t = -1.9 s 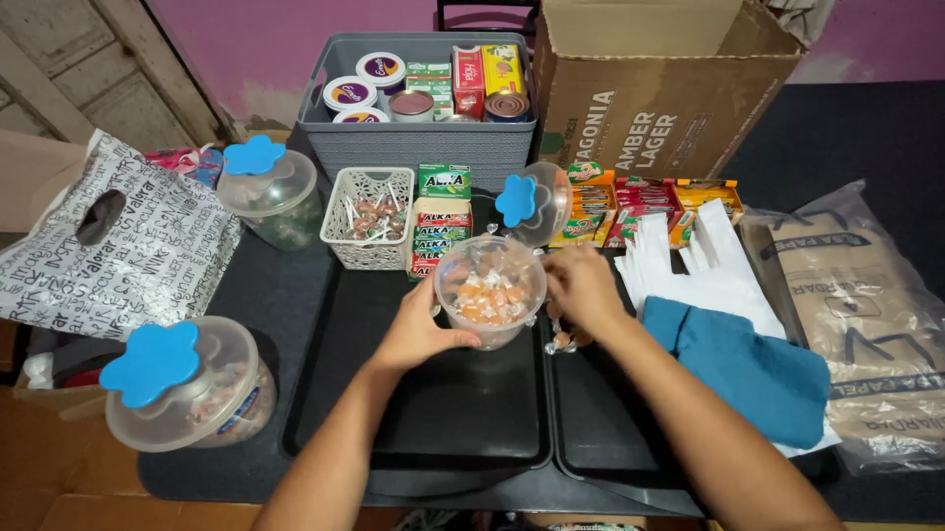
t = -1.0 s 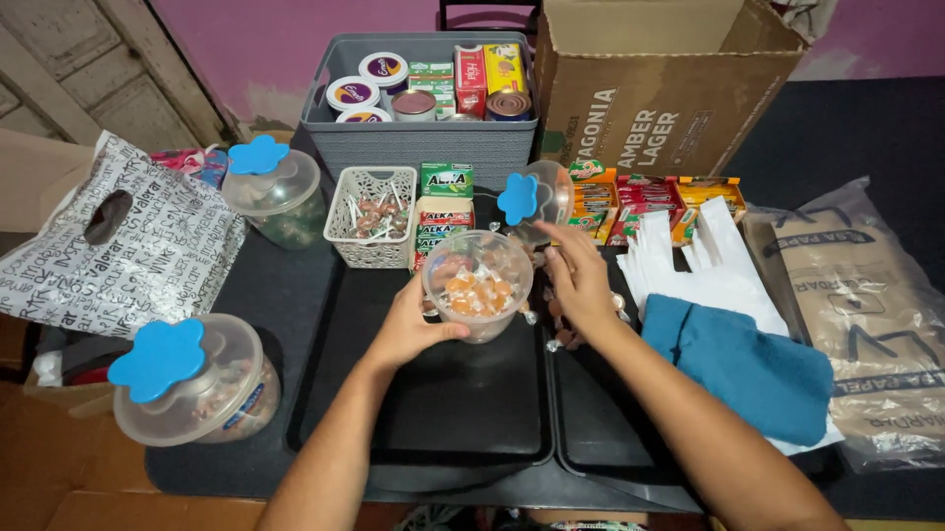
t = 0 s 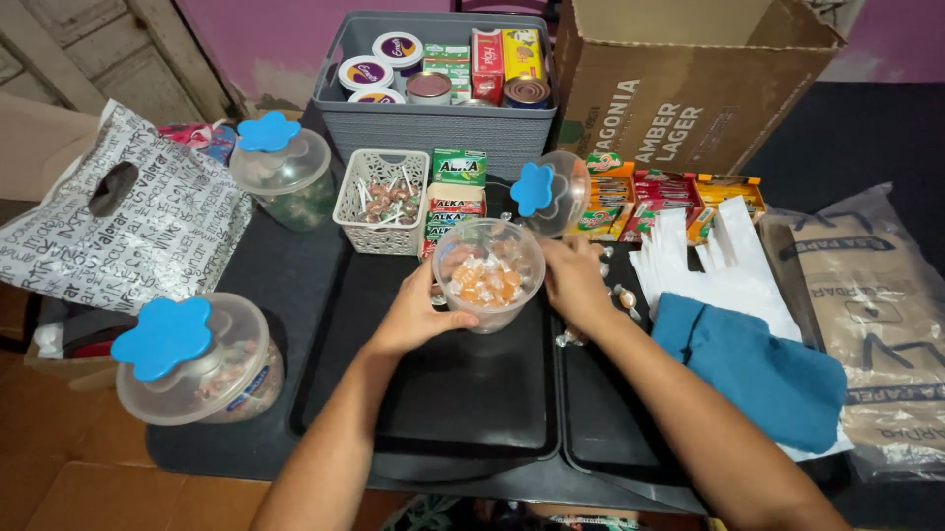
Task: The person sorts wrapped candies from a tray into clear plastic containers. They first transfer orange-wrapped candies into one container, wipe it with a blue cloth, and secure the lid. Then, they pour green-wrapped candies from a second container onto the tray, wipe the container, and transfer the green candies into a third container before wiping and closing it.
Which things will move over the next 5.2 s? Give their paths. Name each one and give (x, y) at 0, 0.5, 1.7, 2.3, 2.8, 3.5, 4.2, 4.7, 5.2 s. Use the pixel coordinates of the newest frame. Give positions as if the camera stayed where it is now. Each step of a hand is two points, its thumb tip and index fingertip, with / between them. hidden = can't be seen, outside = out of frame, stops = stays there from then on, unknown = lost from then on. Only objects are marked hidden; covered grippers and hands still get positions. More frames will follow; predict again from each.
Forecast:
clear plastic container of orange candies: (489, 274) (489, 274) (480, 275) (436, 248) (481, 272) (489, 276) stops
left hand: (483, 328)/(462, 253) (486, 326)/(464, 252) (475, 326)/(456, 255) (441, 291)/(407, 237) (480, 318)/(453, 250) (489, 328)/(461, 252) stops
right hand: (544, 272)/(532, 254) (543, 242)/(544, 219) (529, 247)/(531, 239) (490, 273)/(500, 231) (539, 290)/(535, 286) (554, 260)/(552, 248) (558, 251)/(564, 241) (545, 309)/(550, 297) (552, 251)/(548, 223)

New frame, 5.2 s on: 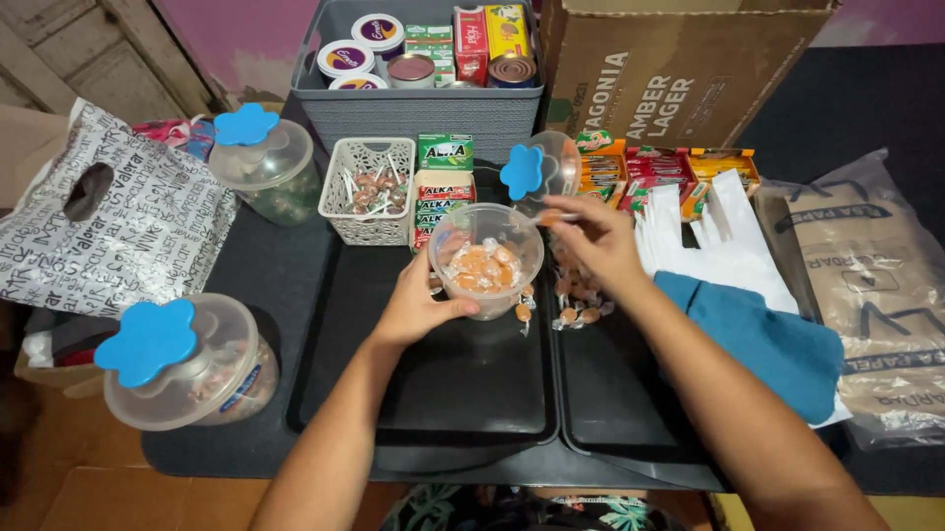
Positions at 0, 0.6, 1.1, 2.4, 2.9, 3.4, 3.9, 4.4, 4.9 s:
clear plastic container of orange candies: (486, 261) (485, 262) (482, 261) (477, 258) (435, 237) (457, 248) (494, 262) (493, 258) (496, 267)
left hand: (483, 315)/(454, 237) (482, 316)/(454, 237) (480, 314)/(452, 238) (479, 311)/(447, 235) (439, 283)/(407, 235) (458, 295)/(424, 234) (492, 314)/(459, 235) (494, 312)/(457, 233) (494, 321)/(462, 237)
right hand: (547, 232)/(542, 203) (532, 275)/(537, 254) (538, 252)/(533, 230) (549, 281)/(557, 278) (509, 265)/(505, 232) (528, 291)/(522, 280) (563, 240)/(571, 220) (552, 284)/(557, 268) (561, 243)/(553, 207)

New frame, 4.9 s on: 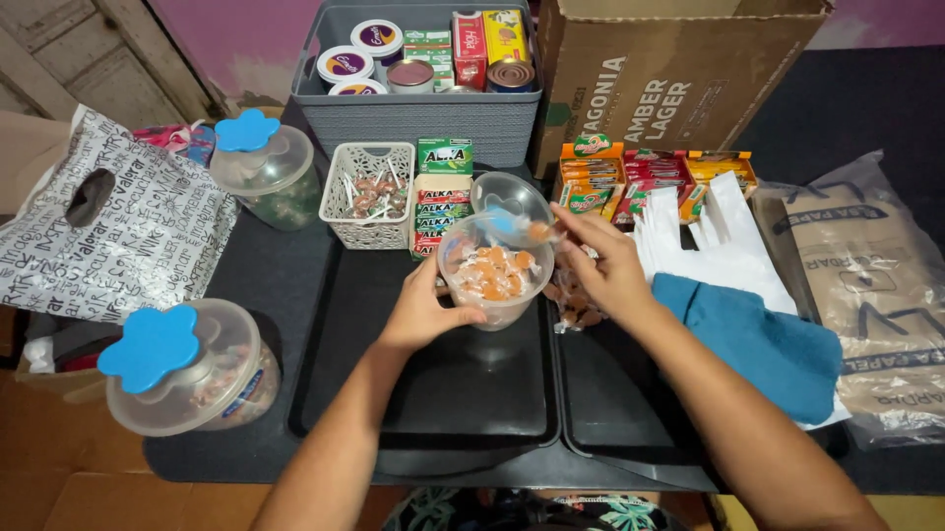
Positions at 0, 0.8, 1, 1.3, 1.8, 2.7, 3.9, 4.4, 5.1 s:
right hand: (559, 245)/(551, 209) (549, 252)/(539, 222) (571, 260)/(565, 247) (565, 308)/(555, 270) (579, 253)/(578, 247) (580, 264)/(578, 253) (556, 290)/(562, 266) (578, 264)/(581, 255) (578, 245)/(580, 226)

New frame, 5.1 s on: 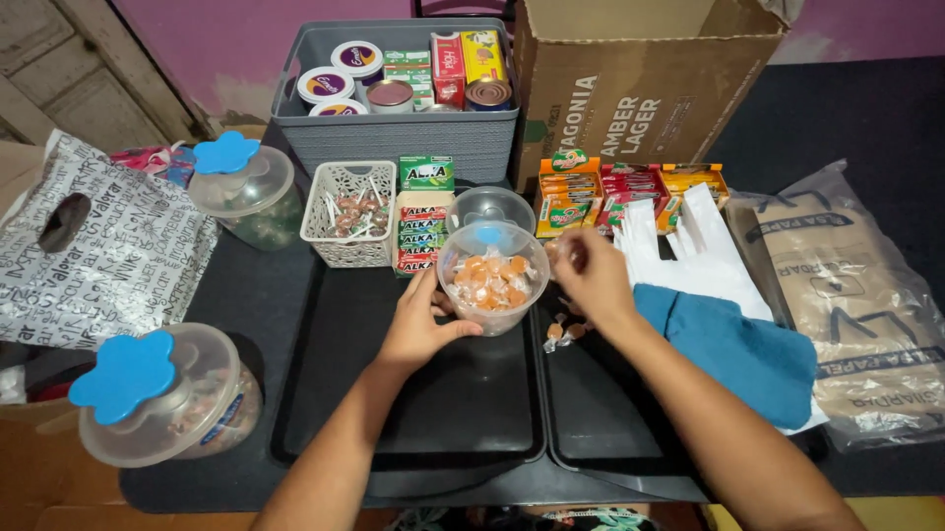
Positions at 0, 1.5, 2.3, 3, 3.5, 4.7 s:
right hand: (558, 260)/(561, 241) (550, 279)/(544, 263) (549, 291)/(543, 272) (558, 295)/(555, 276) (562, 240)/(552, 223) (533, 258)/(531, 249)

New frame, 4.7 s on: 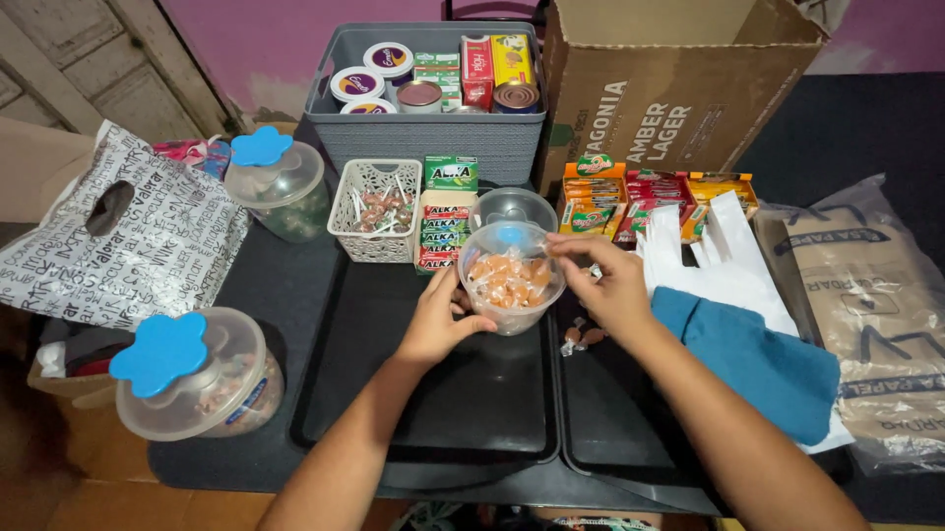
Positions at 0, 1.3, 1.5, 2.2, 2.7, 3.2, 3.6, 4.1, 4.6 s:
right hand: (556, 259)/(553, 251) (605, 288)/(597, 270) (586, 291)/(586, 281) (593, 294)/(594, 283) (576, 263)/(571, 257) (581, 282)/(582, 263) (591, 274)/(590, 259) (587, 240)/(591, 218) (609, 301)/(622, 291)

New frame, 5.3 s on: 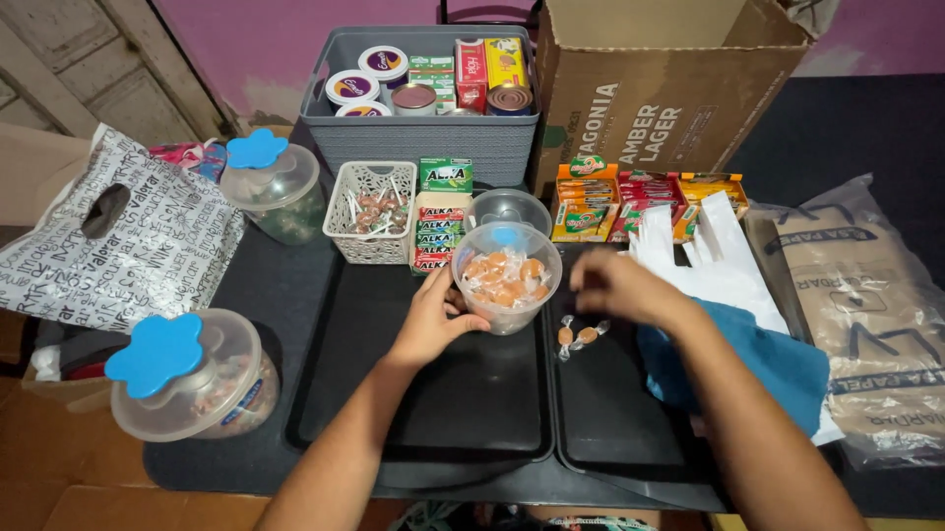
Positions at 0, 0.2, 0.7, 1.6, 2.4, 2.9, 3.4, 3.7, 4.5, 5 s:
clear lid with blue flower knob: (508, 218) (508, 218) (508, 218) (508, 218) (508, 218) (518, 216) (477, 146) (483, 197) (499, 337) (546, 283)
blue cloth: (734, 366) (734, 366) (734, 366) (734, 366) (734, 367) (797, 301) (703, 206) (559, 250) (536, 308) (549, 273)
orange wrapped candy: (564, 336) (562, 332) (586, 246) hidden hidden hidden hidden hidden hidden hidden
orange wrapped candy: (586, 335) (586, 335) (586, 335) (579, 241) hidden hidden hidden hidden hidden hidden
left hand: (491, 327)/(463, 260) (490, 326)/(461, 257) (493, 328)/(464, 257) (491, 328)/(462, 255) (411, 255)/(427, 236) (487, 251)/(493, 240) (435, 188)/(441, 183) (499, 295)/(494, 247) (469, 297)/(500, 293) (540, 346)/(563, 315)
right hand: (583, 308)/(584, 289) (568, 354)/(558, 307) (587, 244)/(584, 238) (571, 249)/(584, 243) (660, 390)/(652, 343) (840, 288)/(833, 272) (709, 220)/(733, 201) (490, 338)/(506, 277) (546, 335)/(533, 284) (568, 299)/(526, 278)

